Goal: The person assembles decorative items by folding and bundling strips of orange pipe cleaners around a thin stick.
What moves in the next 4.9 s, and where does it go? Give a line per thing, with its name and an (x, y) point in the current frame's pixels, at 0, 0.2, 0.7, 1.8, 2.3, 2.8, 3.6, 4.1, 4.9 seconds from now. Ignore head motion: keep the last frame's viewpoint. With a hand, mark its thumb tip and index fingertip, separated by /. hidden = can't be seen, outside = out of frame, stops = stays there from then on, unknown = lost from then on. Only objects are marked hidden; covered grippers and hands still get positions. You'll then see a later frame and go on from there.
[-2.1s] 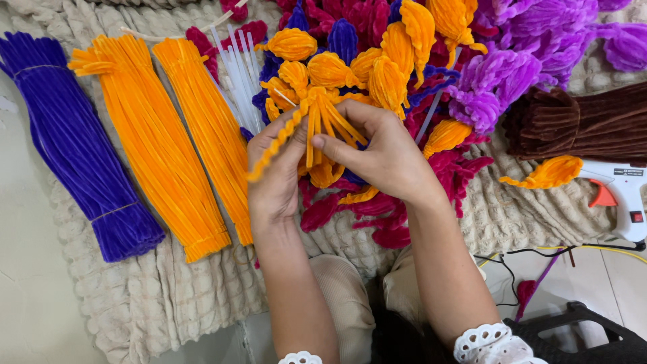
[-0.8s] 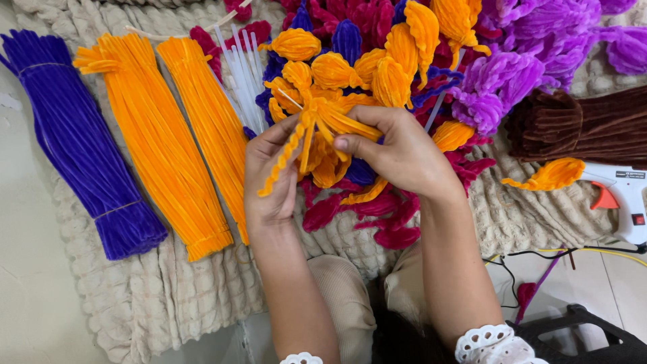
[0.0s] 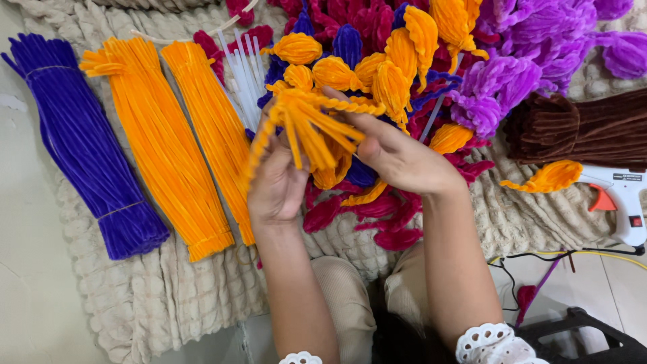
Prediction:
orange pipe cleaner flower bud with twisted ends: (301, 119) (296, 127) (359, 125) (333, 140) (336, 154) (331, 147) (334, 148) (339, 155) (329, 134)
left hand: (294, 130)/(283, 99) (295, 134)/(304, 124) (354, 142)/(360, 117) (327, 136)/(329, 121) (336, 149)/(343, 141) (329, 140)/(334, 130) (336, 150)/(338, 141) (339, 160)/(346, 153) (317, 133)/(318, 112)
right hand: (362, 147)/(326, 101) (351, 158)/(322, 109) (358, 127)/(349, 119) (346, 138)/(339, 142) (360, 138)/(362, 146) (338, 156)/(343, 156) (344, 175)/(337, 148) (358, 156)/(358, 147) (343, 149)/(322, 124)

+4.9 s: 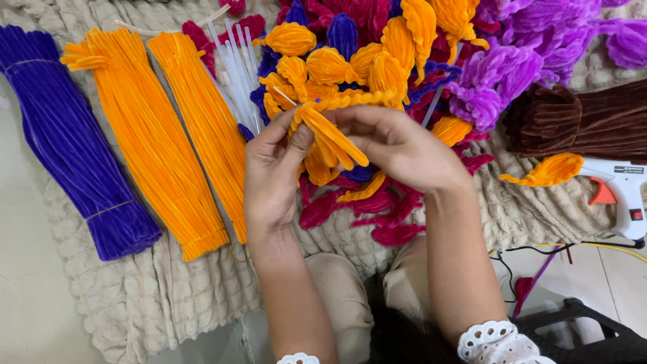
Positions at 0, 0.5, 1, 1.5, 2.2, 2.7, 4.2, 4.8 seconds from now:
orange pipe cleaner flower bud with twisted ends: (323, 128) (329, 132) (319, 123) (314, 131) (322, 148) (327, 139) (340, 120) (348, 130)
left hand: (310, 128)/(311, 105) (324, 131)/(305, 119) (310, 127)/(303, 109) (300, 132)/(294, 109) (308, 146)/(309, 130) (324, 136)/(319, 124) (334, 130)/(330, 116) (344, 139)/(336, 129)
right hand: (338, 144)/(316, 118) (334, 126)/(322, 106) (325, 137)/(324, 99) (347, 127)/(338, 117) (362, 157)/(355, 125) (334, 137)/(333, 136) (344, 119)/(349, 115) (341, 121)/(344, 116)

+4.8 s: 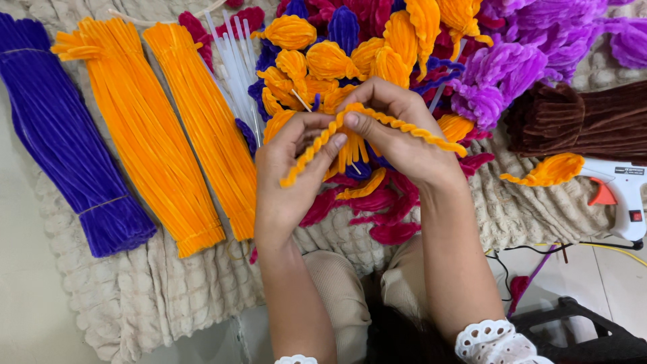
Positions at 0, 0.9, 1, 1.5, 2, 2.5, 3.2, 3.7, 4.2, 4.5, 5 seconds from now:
orange pipe cleaner flower bud with twisted ends: (349, 127) (350, 121) (356, 118) (362, 121) (385, 102) (387, 93) (384, 103) (369, 124) (383, 117) (373, 128) (357, 135)
left hand: (344, 136)/(337, 125) (340, 140)/(333, 115) (328, 140)/(324, 127) (321, 134)/(323, 165) (352, 134)/(347, 125) (335, 116)/(340, 129) (344, 129)/(354, 136) (341, 124)/(347, 119) (309, 135)/(318, 134) (329, 141)/(325, 113) (364, 150)/(357, 148)
right hand: (342, 117)/(345, 113) (358, 103)/(376, 113) (365, 100)/(381, 111) (377, 110)/(390, 115) (399, 84)/(415, 93) (408, 72)/(425, 86) (405, 85)/(417, 95) (377, 111)/(393, 115) (396, 102)/(407, 105) (380, 115)/(394, 121) (352, 125)/(375, 131)

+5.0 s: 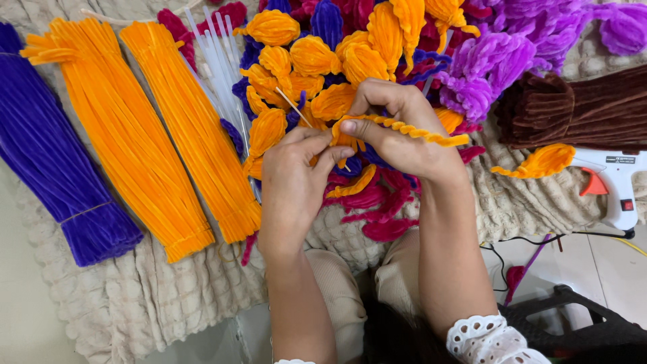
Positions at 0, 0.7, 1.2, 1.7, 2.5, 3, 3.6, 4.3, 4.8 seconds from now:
orange pipe cleaner flower bud with twisted ends: (344, 133) (324, 117) (310, 112) (316, 99) (305, 109) (286, 103) (285, 105) (260, 103) (259, 101)
left hand: (351, 148)/(344, 146) (330, 133)/(331, 126) (318, 121)/(320, 134) (318, 127)/(317, 125) (324, 135)/(323, 139) (311, 118)/(285, 155) (312, 123)/(312, 117) (290, 114)/(290, 125) (290, 107)/(292, 107)
right hand: (338, 123)/(362, 129) (341, 131)/(337, 114) (323, 135)/(313, 127) (324, 127)/(317, 132) (340, 135)/(348, 124) (333, 111)/(336, 110) (327, 101)/(318, 83) (306, 128)/(306, 118) (304, 107)/(299, 115)

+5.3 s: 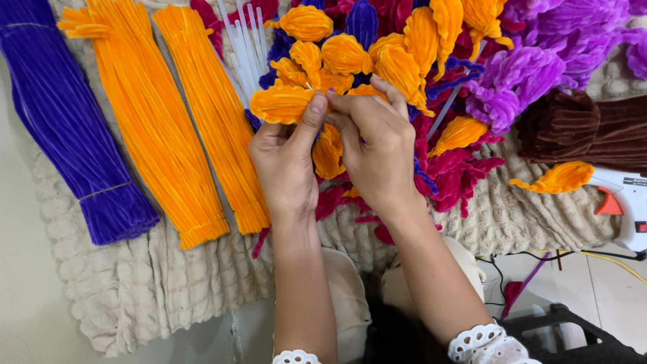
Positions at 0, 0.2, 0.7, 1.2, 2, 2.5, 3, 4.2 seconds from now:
orange pipe cleaner flower bud with twisted ends: (286, 104) (291, 105) (314, 117) (320, 125) (327, 131) (306, 154) (302, 202) (294, 173)
left hand: (321, 102)/(313, 99) (325, 102)/(317, 96) (331, 115)/(328, 81) (309, 134)/(300, 148) (308, 142)/(299, 159) (292, 156)/(297, 187) (272, 211)/(263, 237) (274, 190)/(269, 224)
right hand: (333, 108)/(329, 103) (341, 105)/(336, 111) (338, 109)/(344, 122) (328, 124)/(338, 137) (346, 113)/(345, 120) (296, 165)/(298, 167) (301, 190)/(309, 195) (288, 183)/(284, 185)

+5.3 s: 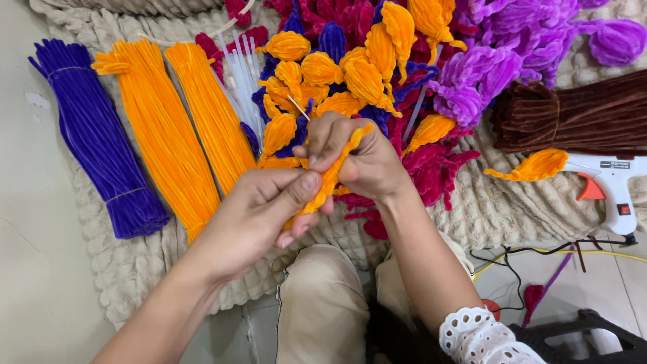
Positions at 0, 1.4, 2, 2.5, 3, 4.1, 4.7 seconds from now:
orange pipe cleaner flower bud with twisted ends: (326, 182) (295, 122) (299, 133) (306, 126) (307, 126) (324, 109) (328, 116)
left hand: (319, 177)/(332, 214) (264, 105)/(287, 122) (265, 113)/(290, 133) (280, 110)/(306, 136) (277, 109)/(295, 142) (329, 121)/(331, 110) (325, 132)/(337, 122)
right hand: (346, 173)/(327, 165) (315, 122)/(314, 141) (314, 129)/(325, 148) (320, 131)/(329, 147) (326, 129)/(329, 141) (342, 115)/(342, 102) (345, 119)/(338, 120)

